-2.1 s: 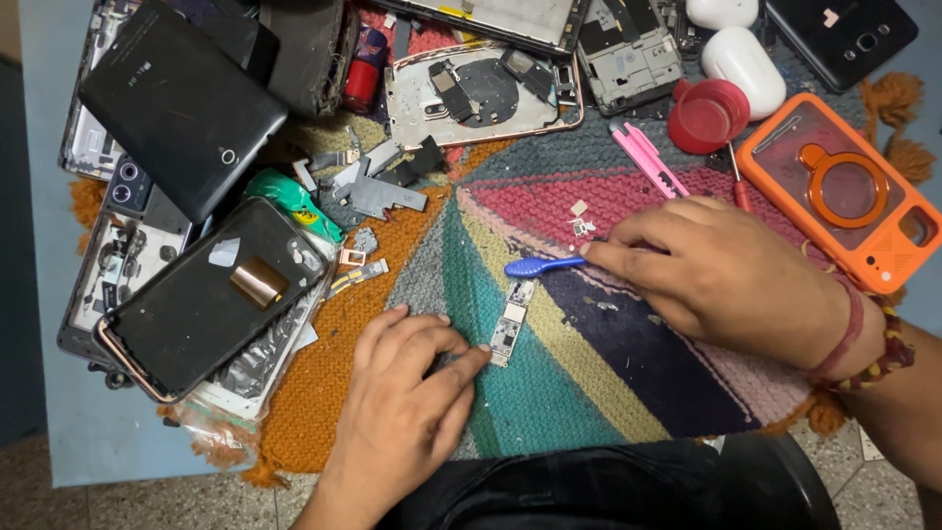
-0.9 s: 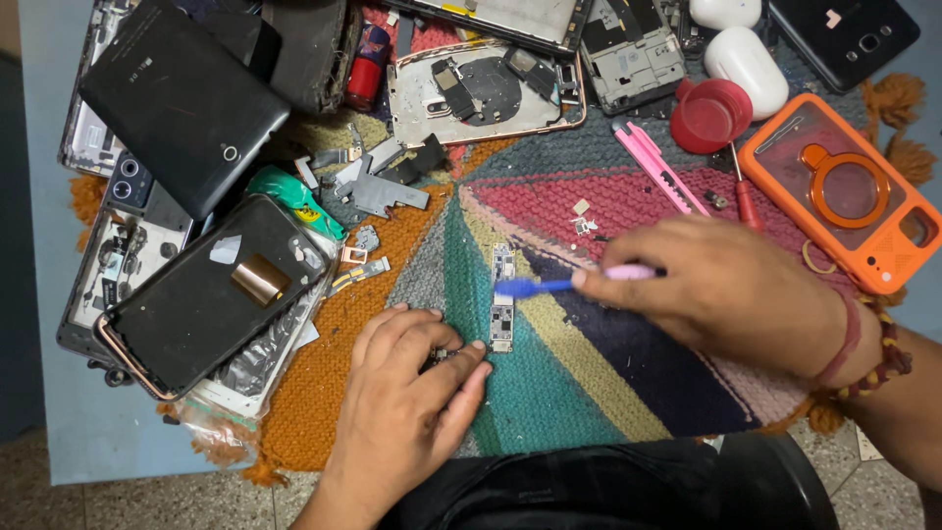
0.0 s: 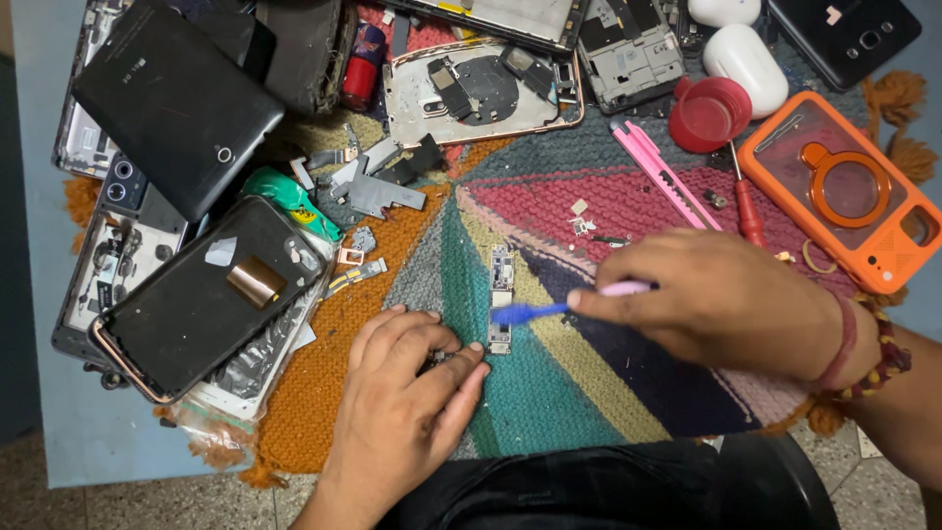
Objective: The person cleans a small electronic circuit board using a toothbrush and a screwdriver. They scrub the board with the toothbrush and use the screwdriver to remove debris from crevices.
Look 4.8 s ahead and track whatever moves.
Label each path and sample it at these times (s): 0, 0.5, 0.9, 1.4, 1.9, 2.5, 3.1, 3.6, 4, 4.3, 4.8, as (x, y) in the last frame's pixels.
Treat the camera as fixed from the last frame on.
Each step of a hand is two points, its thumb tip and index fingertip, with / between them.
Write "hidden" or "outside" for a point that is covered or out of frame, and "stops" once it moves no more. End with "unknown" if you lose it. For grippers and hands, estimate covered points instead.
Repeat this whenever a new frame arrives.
blue and pink toothbrush: (611, 291) (605, 321) (611, 301) (610, 276) (606, 256) (607, 257) (603, 256) (602, 255) (606, 275) (602, 276) (604, 268)
right hand: (622, 320)/(572, 306) (614, 348)/(566, 342) (620, 322)/(567, 308) (620, 298)/(570, 280) (618, 285)/(575, 262) (620, 290)/(573, 266) (610, 285)/(570, 265) (621, 288)/(574, 263) (624, 300)/(575, 282) (624, 302)/(574, 282) (618, 295)/(576, 274)

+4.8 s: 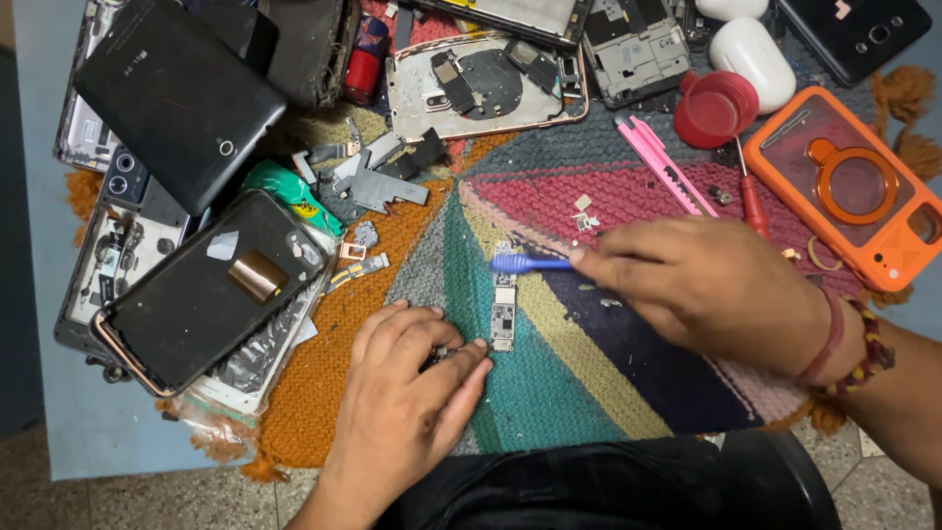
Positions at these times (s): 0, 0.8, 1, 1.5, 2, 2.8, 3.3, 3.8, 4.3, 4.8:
blue and pink toothbrush: (606, 264) (605, 263) (596, 257) (608, 291) (609, 292) (606, 296) (610, 292) (612, 274) (607, 291) (604, 304)
left hand: (486, 372)/(479, 351) (510, 425)/(471, 363) (525, 448)/(461, 361) (469, 426)/(468, 353) (476, 431)/(467, 356) (476, 432)/(467, 352) unknown
right hand: (621, 291)/(578, 269) (615, 292)/(570, 266) (613, 289)/(568, 260) (623, 317)/(565, 301) (619, 325)/(567, 307) (616, 328)/(558, 307) (610, 321)/(565, 308) (610, 307)/(562, 294) (612, 323)/(564, 307) (608, 332)/(559, 314)

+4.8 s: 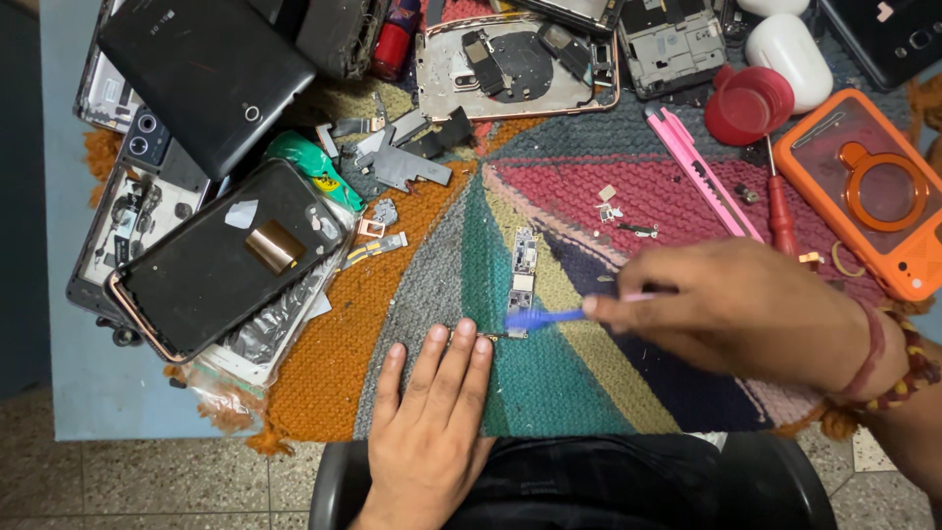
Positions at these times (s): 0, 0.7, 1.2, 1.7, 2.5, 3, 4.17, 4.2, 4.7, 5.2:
blue and pink toothbrush: (629, 299) (628, 284) (627, 283) (627, 281) (633, 277) (636, 295) (638, 300) (637, 297) (684, 274) (684, 274)
red-handled screwdriver: (779, 206) (779, 206) (779, 206) (779, 206) (779, 206) (779, 206) (779, 206) (779, 206) (800, 208) (813, 209)
left hand: (485, 420)/(483, 343) (488, 428)/(486, 345) (507, 442)/(486, 346) (482, 344)/(486, 258) (489, 353)/(515, 235) (482, 352)/(517, 239) (483, 347)/(515, 241) (484, 346)/(515, 241) (480, 346)/(516, 241) (485, 351)/(524, 242)
right hand: (630, 327)/(581, 306) (626, 309)/(584, 286) (632, 309)/(585, 290) (631, 313)/(586, 290) (638, 308)/(598, 289) (644, 322)/(606, 300) (632, 330)/(609, 316) (635, 329)/(607, 315) (766, 216)/(758, 221) (804, 217)/(800, 215)

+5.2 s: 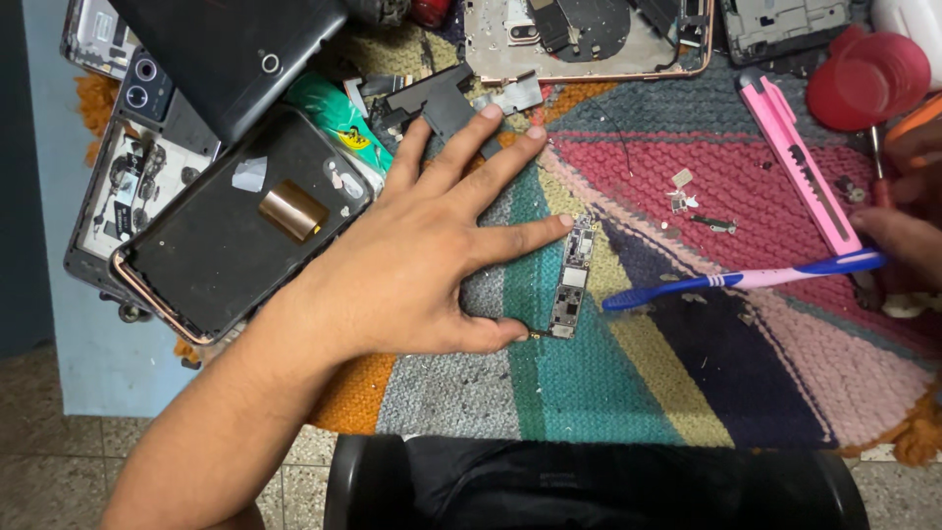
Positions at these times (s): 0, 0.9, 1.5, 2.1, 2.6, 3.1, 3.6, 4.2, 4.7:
blue and pink toothbrush: (745, 278) (735, 255) (767, 181) stops
red-handled screwdriver: (883, 199) (808, 263) (734, 282) (730, 298) (732, 317) (693, 336) (688, 336) (687, 336) (697, 331)
right hand: (866, 205)/(860, 201) (746, 267)/(744, 219) (715, 306)/(662, 231) (755, 297)/(725, 269) (681, 328)/(703, 318) (651, 358)/(673, 346) (650, 356)/(674, 353) (643, 352)/(668, 344) (646, 343)/(674, 337)

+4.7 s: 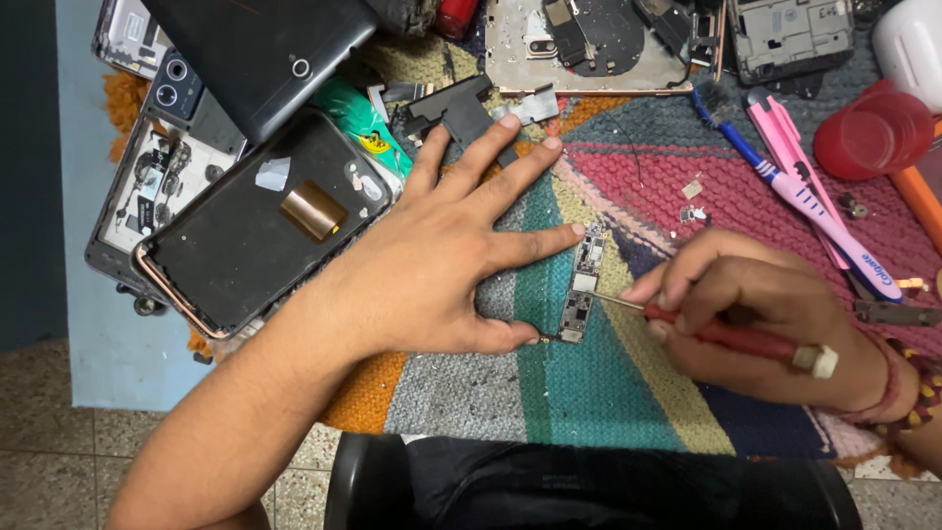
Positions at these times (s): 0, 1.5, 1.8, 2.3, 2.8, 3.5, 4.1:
red-handled screwdriver: (714, 331) (706, 333) (701, 332) (694, 351) (691, 351) (685, 357) (689, 351)
right hand: (656, 344)/(685, 338) (645, 343)/(676, 340) (645, 344)/(677, 343) (650, 369)/(668, 360) (646, 370)/(662, 356) (643, 373)/(662, 361) (647, 364)/(665, 349)

